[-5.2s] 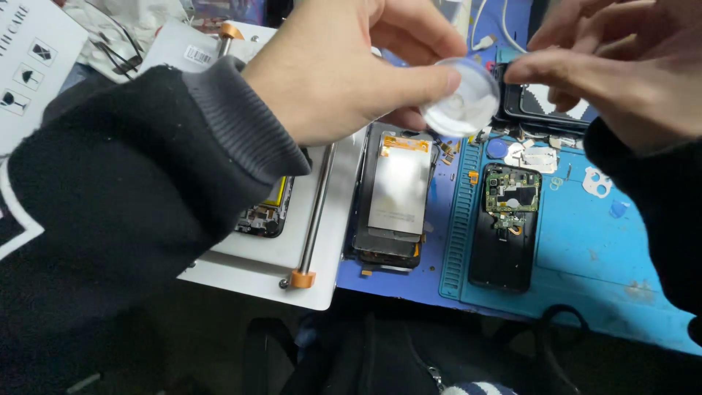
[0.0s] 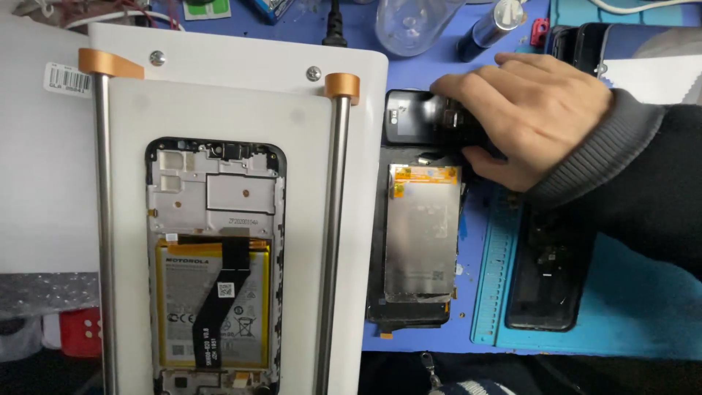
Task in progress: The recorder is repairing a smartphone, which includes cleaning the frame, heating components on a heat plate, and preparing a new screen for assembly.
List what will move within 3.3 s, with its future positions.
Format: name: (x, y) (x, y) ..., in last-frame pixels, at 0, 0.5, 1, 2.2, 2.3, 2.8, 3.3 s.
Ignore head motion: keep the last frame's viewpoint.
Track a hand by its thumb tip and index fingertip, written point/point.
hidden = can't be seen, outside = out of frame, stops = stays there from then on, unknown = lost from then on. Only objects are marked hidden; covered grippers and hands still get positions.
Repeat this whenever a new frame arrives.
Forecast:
small round clear plastic container: hidden hidden hidden outside (297, 7) outside hidden
black LG keypad phone: (441, 118) (560, 62) (440, 104) (468, 108) stops
right hand: (477, 147)/(451, 80) (633, 124)/(644, 61) (466, 143)/(463, 71) (603, 180)/(611, 119) (601, 186)/(611, 126) (616, 233)/(654, 234) (648, 370)/(680, 312)

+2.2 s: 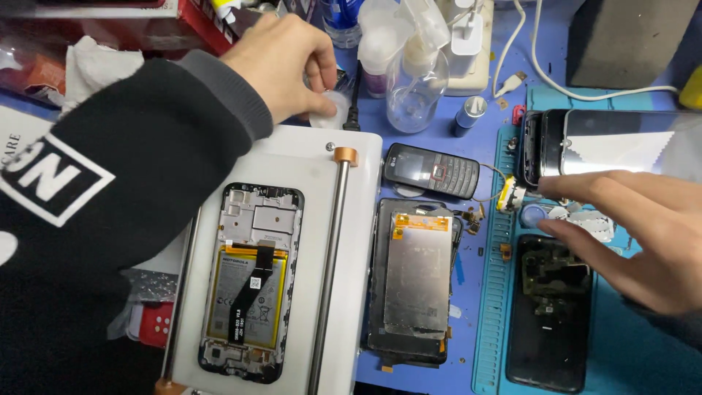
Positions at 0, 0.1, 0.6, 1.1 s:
small round clear plastic container: (329, 110) (332, 118) (358, 113) hidden
left hand: (329, 104)/(324, 80) (333, 110)/(334, 89) (220, 29)/(214, 22) outside
right hand: (551, 229)/(543, 184) (552, 234)/(546, 189) (603, 288)/(639, 290) outside/(637, 345)

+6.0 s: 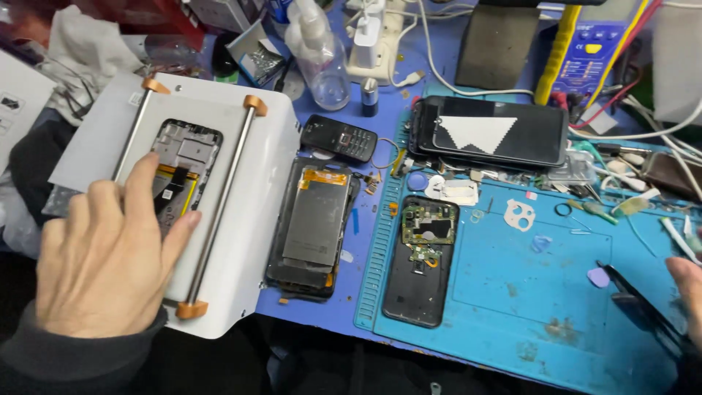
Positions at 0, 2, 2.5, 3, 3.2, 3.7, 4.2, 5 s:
Motorola smartphone frame with screen and battery: (175, 184) hidden (310, 306) (380, 269) (363, 282) (348, 296) (364, 284) (421, 296)
crumpled off-white cleaning rag: hidden hidden hidden (612, 340) (595, 340) (525, 255) (507, 254) (606, 351)

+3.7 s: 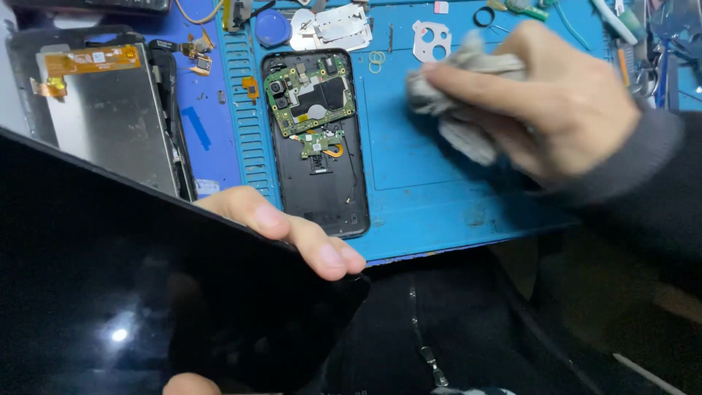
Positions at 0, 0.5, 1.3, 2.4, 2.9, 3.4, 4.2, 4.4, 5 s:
Motorola smartphone frame with screen and battery: (143, 285) (168, 249) (319, 218) (439, 173) (474, 168) (502, 228) (455, 214) (458, 211) (455, 204)
crumpled off-white cleaning rag: (466, 99) (439, 113) (571, 197) hidden hidden outside stops
double-edge razor blade: (340, 23) (340, 23) (340, 23) (340, 23) (340, 23) (340, 23) (328, 41) (324, 45) (567, 41)
left hand: (200, 387)/(269, 242) outside/(258, 197) (211, 254)/(360, 181) (382, 165)/(484, 143) (407, 142)/(509, 125) (536, 224)/(517, 164) (477, 220)/(492, 199) (484, 221)/(497, 205) (486, 206)/(503, 162)
right hand: (481, 123)/(439, 78) (452, 135)/(408, 107) (584, 214)/(529, 191) unknown

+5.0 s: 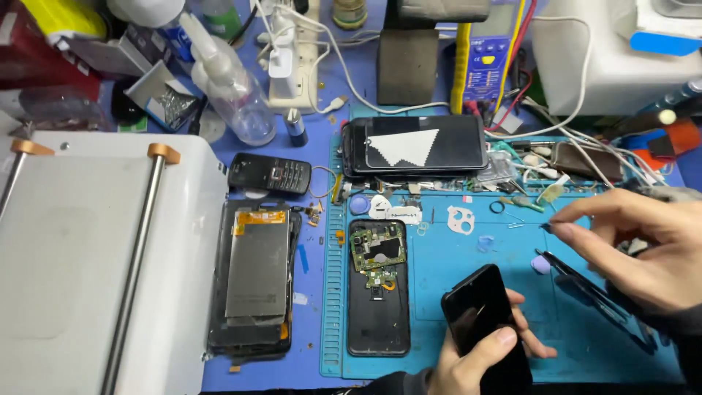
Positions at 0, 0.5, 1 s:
Motorola smartphone frame with screen and battery: (486, 329) (477, 341) (488, 325)
double-edge razor blade: (547, 227) (585, 271) (564, 281)
left hand: (509, 332)/(521, 300) (501, 338)/(493, 282) (510, 328)/(503, 273)
right hand: (563, 229)/(561, 216) (589, 283)/(583, 228) (577, 297)/(550, 269)

